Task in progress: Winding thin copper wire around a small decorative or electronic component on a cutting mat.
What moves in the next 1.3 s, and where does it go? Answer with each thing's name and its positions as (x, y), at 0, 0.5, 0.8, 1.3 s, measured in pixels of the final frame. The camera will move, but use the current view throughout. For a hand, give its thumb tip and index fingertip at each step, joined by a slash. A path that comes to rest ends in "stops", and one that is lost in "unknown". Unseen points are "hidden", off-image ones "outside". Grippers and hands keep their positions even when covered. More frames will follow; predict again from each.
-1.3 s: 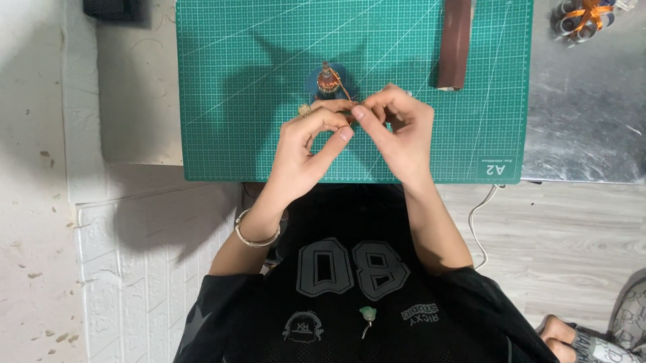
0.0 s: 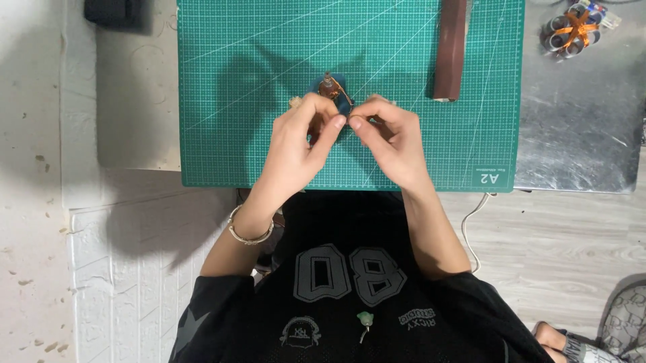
left hand: (341, 118)/(338, 119) (365, 113)/(361, 105) (356, 108)/(361, 114) (354, 113)/(358, 113)
right hand: (351, 117)/(344, 123) (365, 112)/(358, 117) (368, 109)/(360, 113) (363, 113)/(357, 116)

